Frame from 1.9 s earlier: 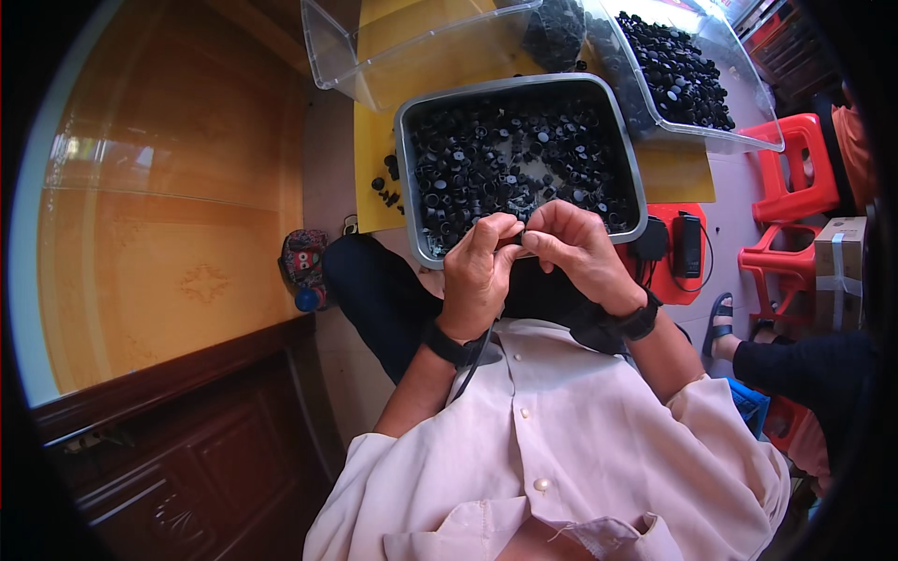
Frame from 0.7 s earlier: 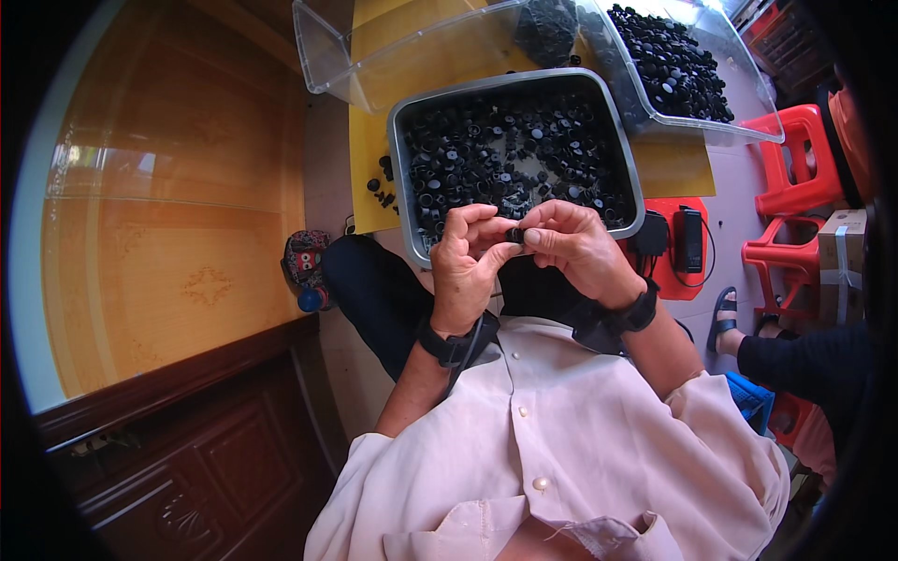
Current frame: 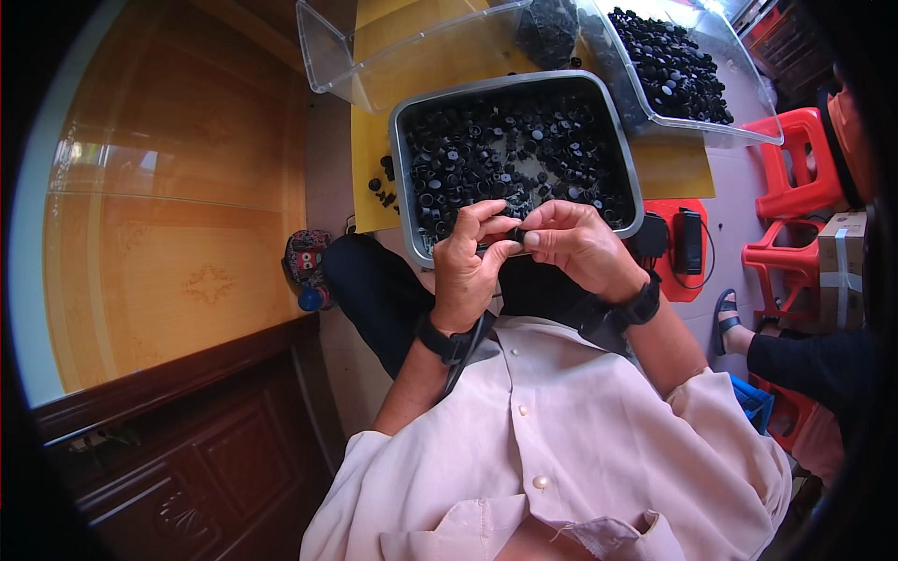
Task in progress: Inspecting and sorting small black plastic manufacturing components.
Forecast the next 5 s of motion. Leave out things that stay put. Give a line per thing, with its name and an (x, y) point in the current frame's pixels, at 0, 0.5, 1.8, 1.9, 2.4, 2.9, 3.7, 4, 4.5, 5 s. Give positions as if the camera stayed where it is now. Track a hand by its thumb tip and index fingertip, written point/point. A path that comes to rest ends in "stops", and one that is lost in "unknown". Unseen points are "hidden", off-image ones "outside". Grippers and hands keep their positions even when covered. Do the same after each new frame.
black round plastic cap: hidden hidden hidden hidden hidden (479, 212) (508, 217) (512, 224) hidden hidden
left hand: (515, 241)/(500, 205) (515, 245)/(504, 209) (505, 230)/(498, 209) (509, 229)/(502, 209) (523, 221)/(517, 194) (486, 218)/(482, 202) (514, 228)/(509, 209) (513, 231)/(512, 213) (505, 243)/(510, 225) (464, 219)/(472, 209)
right hand: (533, 234)/(528, 225) (528, 241)/(537, 231) (579, 193)/(569, 182) (577, 197)/(567, 185) (524, 206)/(530, 210) (577, 215)/(571, 213) (530, 223)/(524, 217) (530, 224)/(527, 217) (524, 230)/(528, 219) (529, 225)/(529, 209)

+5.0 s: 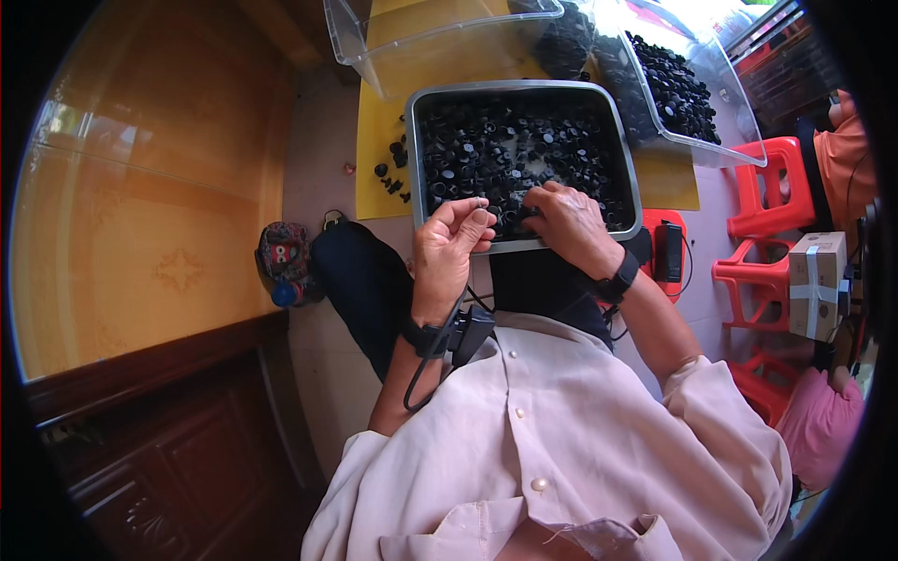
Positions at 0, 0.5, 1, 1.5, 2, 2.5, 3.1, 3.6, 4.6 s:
black round plastic cap: hidden hidden (522, 214) (505, 213) (510, 214) (502, 218) (506, 220) (509, 222) (517, 225)
left hand: (482, 209)/(486, 201) (487, 204)/(499, 197) (534, 224)/(529, 196) (507, 215)/(509, 199) (506, 218)/(510, 203) (506, 223)/(507, 208) (495, 224)/(501, 205) (500, 229)/(503, 210) (517, 235)/(510, 213)
right hand: (534, 223)/(535, 208) (518, 222)/(509, 201) (546, 204)/(535, 216) (543, 209)/(533, 203) (531, 215)/(522, 209) (530, 227)/(525, 212) (533, 224)/(531, 214) (522, 227)/(521, 217) (531, 226)/(524, 221)

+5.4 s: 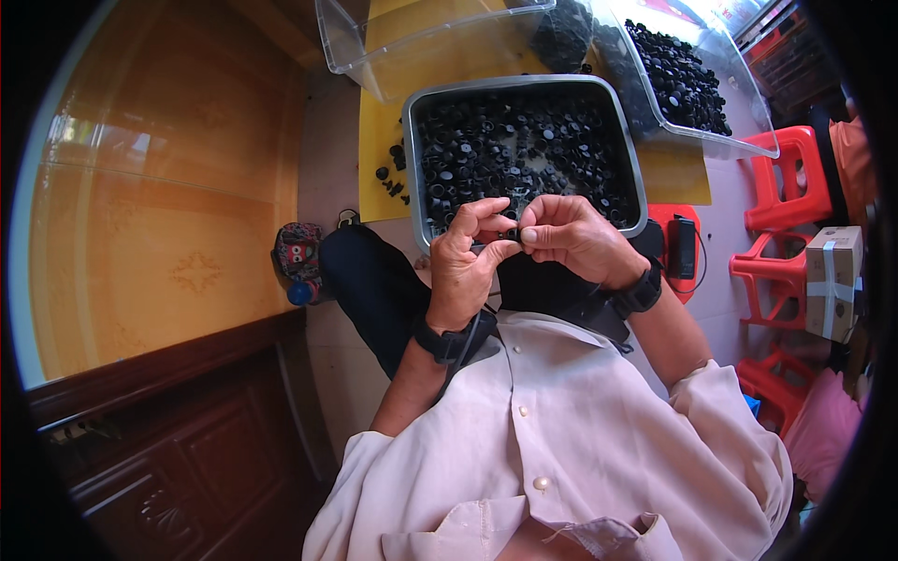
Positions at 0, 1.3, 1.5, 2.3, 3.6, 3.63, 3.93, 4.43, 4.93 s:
black round plastic cap: (515, 234) (542, 256) (626, 185) hidden hidden hidden hidden hidden hidden
small black plastic insert: hidden hidden hidden hidden hidden hidden (534, 176) (536, 175) (521, 199)
left hand: (518, 244)/(505, 202) (541, 268)/(523, 230) (520, 246)/(505, 225) (499, 236)/(489, 223) (513, 206)/(510, 193) (507, 202)/(505, 191) (500, 208)/(496, 197) (491, 205)/(487, 193) (499, 191)/(505, 190)
right hand: (527, 230)/(528, 229) (550, 256)/(537, 263) (633, 197)/(625, 189) (672, 74)/(670, 57) (549, 182)/(543, 172) (553, 176)/(545, 160) (545, 184)/(538, 168) (541, 182)/(540, 170) (529, 201)/(525, 196)

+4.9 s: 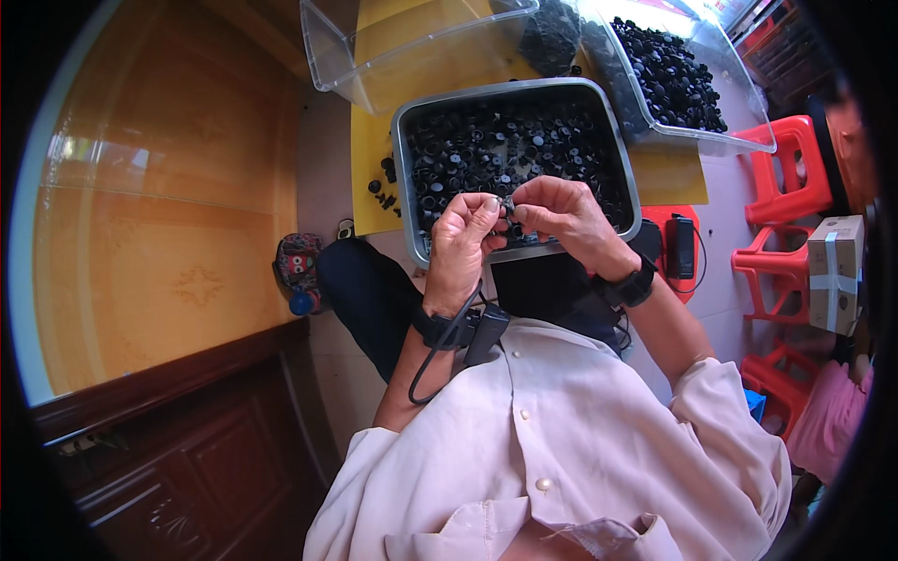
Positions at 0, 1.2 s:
left hand: (488, 202)/(495, 200) (510, 218)/(513, 204)

